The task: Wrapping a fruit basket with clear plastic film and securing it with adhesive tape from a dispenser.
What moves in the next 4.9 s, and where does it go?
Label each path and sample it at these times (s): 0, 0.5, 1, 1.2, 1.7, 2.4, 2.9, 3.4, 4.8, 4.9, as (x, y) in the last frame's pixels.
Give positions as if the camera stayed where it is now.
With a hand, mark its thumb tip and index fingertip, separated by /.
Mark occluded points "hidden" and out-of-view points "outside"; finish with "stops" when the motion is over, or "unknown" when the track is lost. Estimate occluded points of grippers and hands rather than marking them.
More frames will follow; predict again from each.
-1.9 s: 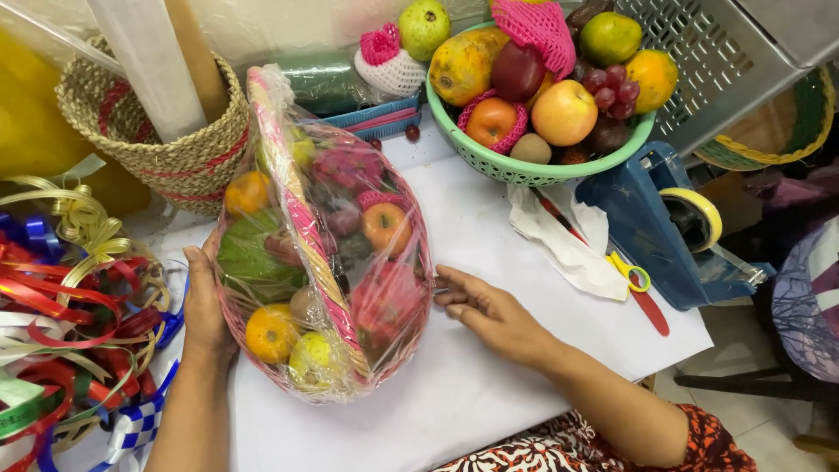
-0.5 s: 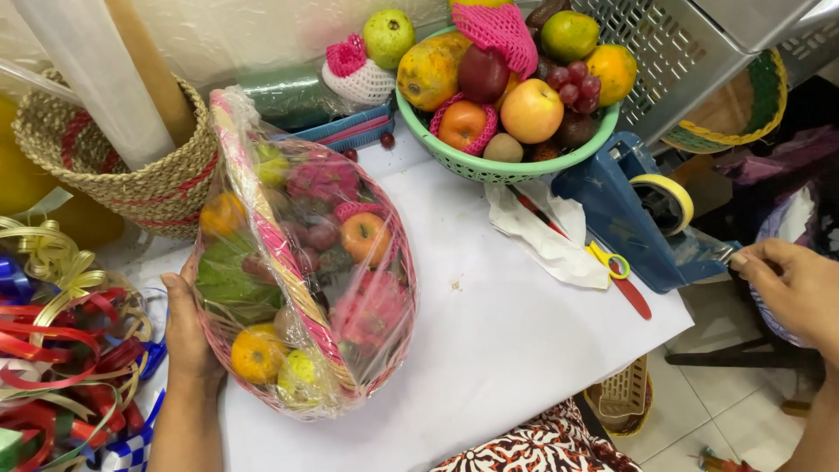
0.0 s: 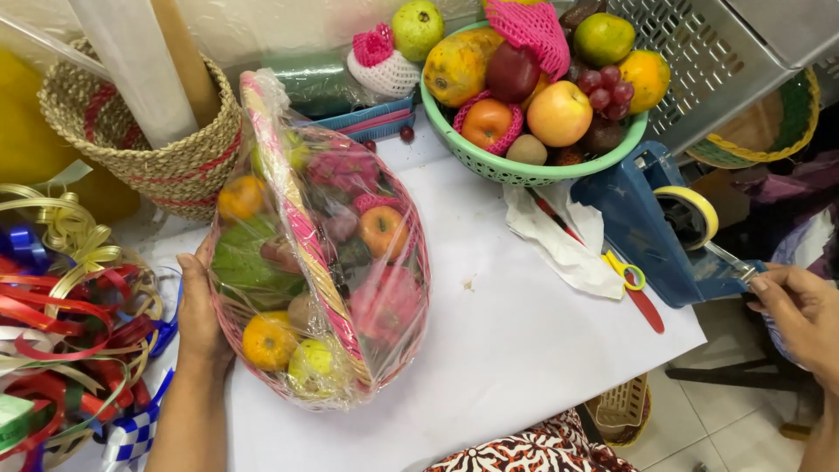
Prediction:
right hand: (756, 280)/(750, 286) (772, 281)/(762, 282) (480, 284)/(464, 263) (458, 290)/(451, 248) (430, 295)/(426, 272) (422, 291)/(425, 288) (432, 292)/(424, 293) (436, 329)/(419, 317) (455, 321)/(427, 296) (443, 341)/(416, 300)

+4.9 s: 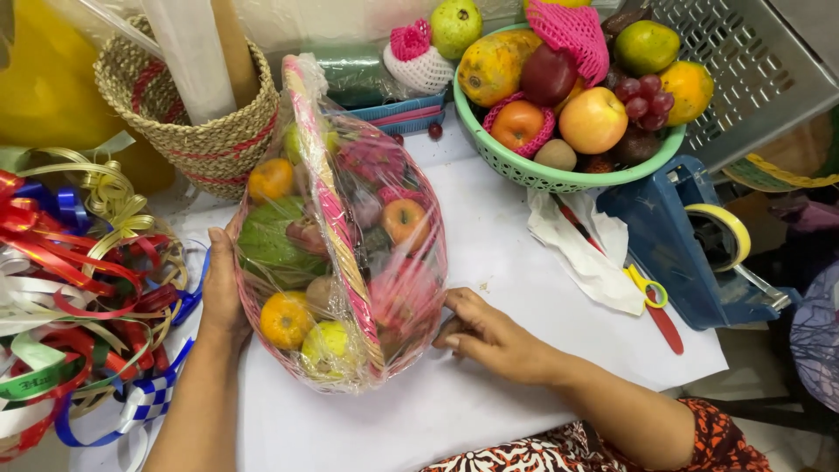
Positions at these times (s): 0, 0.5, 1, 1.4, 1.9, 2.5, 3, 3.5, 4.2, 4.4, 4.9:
left hand: (211, 227)/(255, 198) (208, 232)/(248, 213) (185, 238)/(241, 219) (226, 250)/(269, 222) (207, 234)/(273, 211) (198, 209)/(276, 197) (174, 233)/(265, 206) (173, 247)/(269, 211) (159, 229)/(262, 194) (178, 230)/(274, 197) (173, 227)/(270, 200)
right hand: (449, 341)/(426, 298) (453, 332)/(428, 302) (470, 244)/(453, 228) (477, 189)/(409, 180) (507, 212)/(431, 195) (510, 221)/(456, 200) (487, 246)/(439, 224) (460, 217)/(422, 183) (492, 219)/(453, 193) (491, 234)/(449, 211) (528, 281)/(509, 253)

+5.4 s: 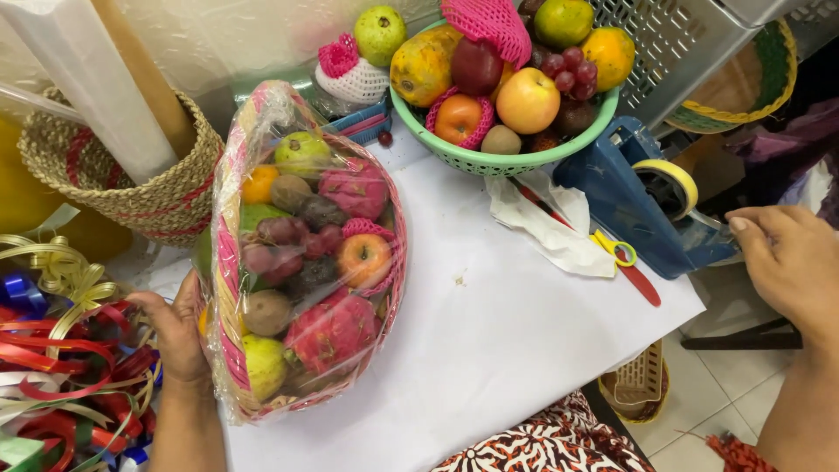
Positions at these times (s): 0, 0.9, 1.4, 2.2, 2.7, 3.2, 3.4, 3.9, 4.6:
right hand: (742, 217)/(732, 215) (750, 242)/(750, 252) (740, 245)/(744, 246) (743, 245)/(748, 245) (739, 243)/(741, 245) (740, 244)/(740, 247) (743, 245)/(743, 247) (819, 263)/(823, 237) (418, 274)/(414, 266)

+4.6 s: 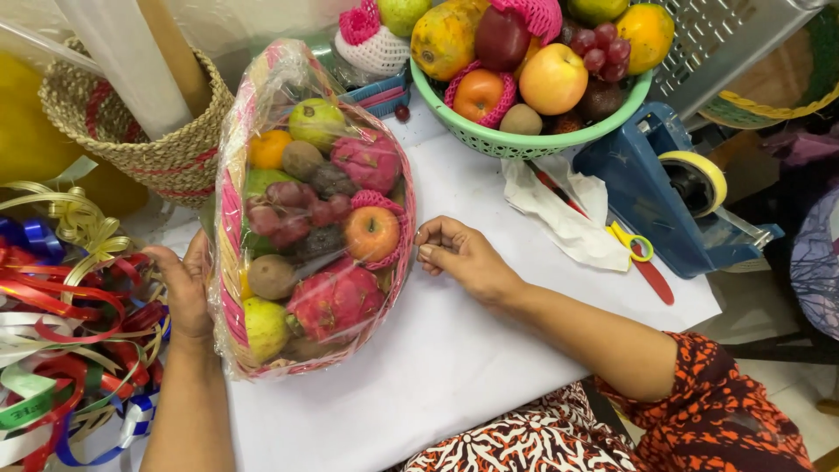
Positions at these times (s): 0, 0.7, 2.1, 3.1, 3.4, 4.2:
left hand: (151, 246)/(240, 207) (149, 245)/(241, 209) (149, 238)/(240, 197) (150, 235)/(244, 206) (143, 237)/(241, 210) (155, 230)/(248, 206)
right hand: (422, 251)/(418, 244) (423, 254)/(422, 220) (406, 250)/(396, 231) (408, 274)/(404, 257) (421, 254)/(413, 249) (417, 257)/(409, 257)

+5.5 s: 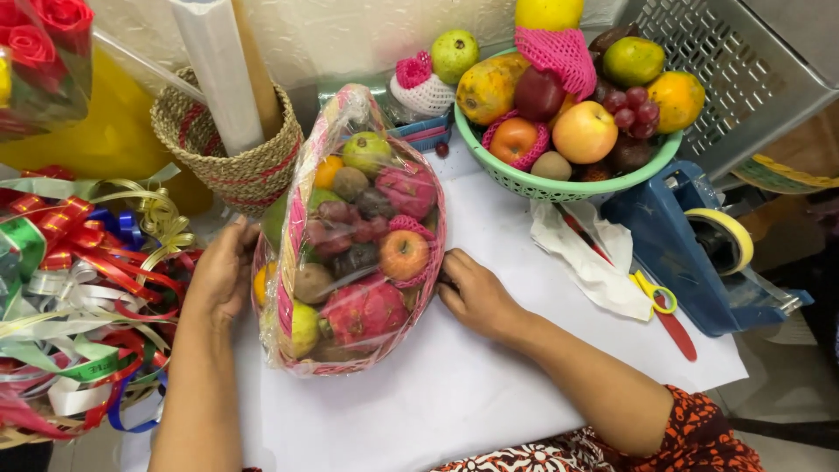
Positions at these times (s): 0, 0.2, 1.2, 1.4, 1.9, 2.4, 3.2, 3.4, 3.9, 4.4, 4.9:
left hand: (239, 219)/(269, 223) (243, 224)/(269, 222) (210, 258)/(231, 233) (209, 323)/(217, 296) (286, 374)/(277, 360) (287, 374)/(277, 366) (235, 365)/(235, 329) (231, 358)/(257, 317) (248, 377)/(272, 322) (284, 396)/(231, 354) (336, 361)/(287, 327)
right hand: (439, 286)/(442, 281) (437, 286)/(441, 281) (449, 265)/(442, 265) (449, 266)/(444, 266) (449, 273)/(444, 272) (447, 272)/(446, 271) (447, 260)/(442, 232) (443, 266)/(440, 226) (448, 251)/(436, 214) (466, 243)/(458, 214) (584, 268)/(563, 222)

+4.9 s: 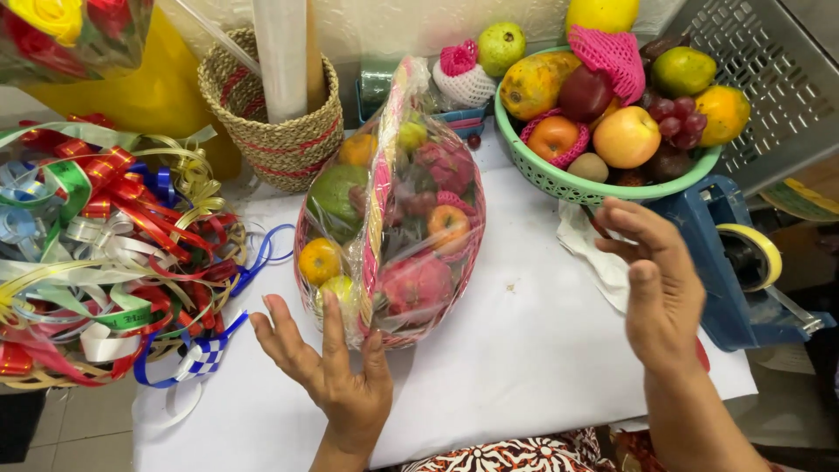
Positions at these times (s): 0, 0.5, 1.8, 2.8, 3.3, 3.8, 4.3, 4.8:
left hand: (376, 335)/(331, 296) (373, 347)/(336, 316) (363, 349)/(331, 333) (378, 348)/(342, 318) (380, 340)/(348, 330) (386, 349)/(360, 329) (385, 359)/(366, 335) (388, 349)/(370, 333)
right hand: (641, 266)/(617, 220) (805, 280)/(812, 262) (811, 331)/(808, 342) unknown

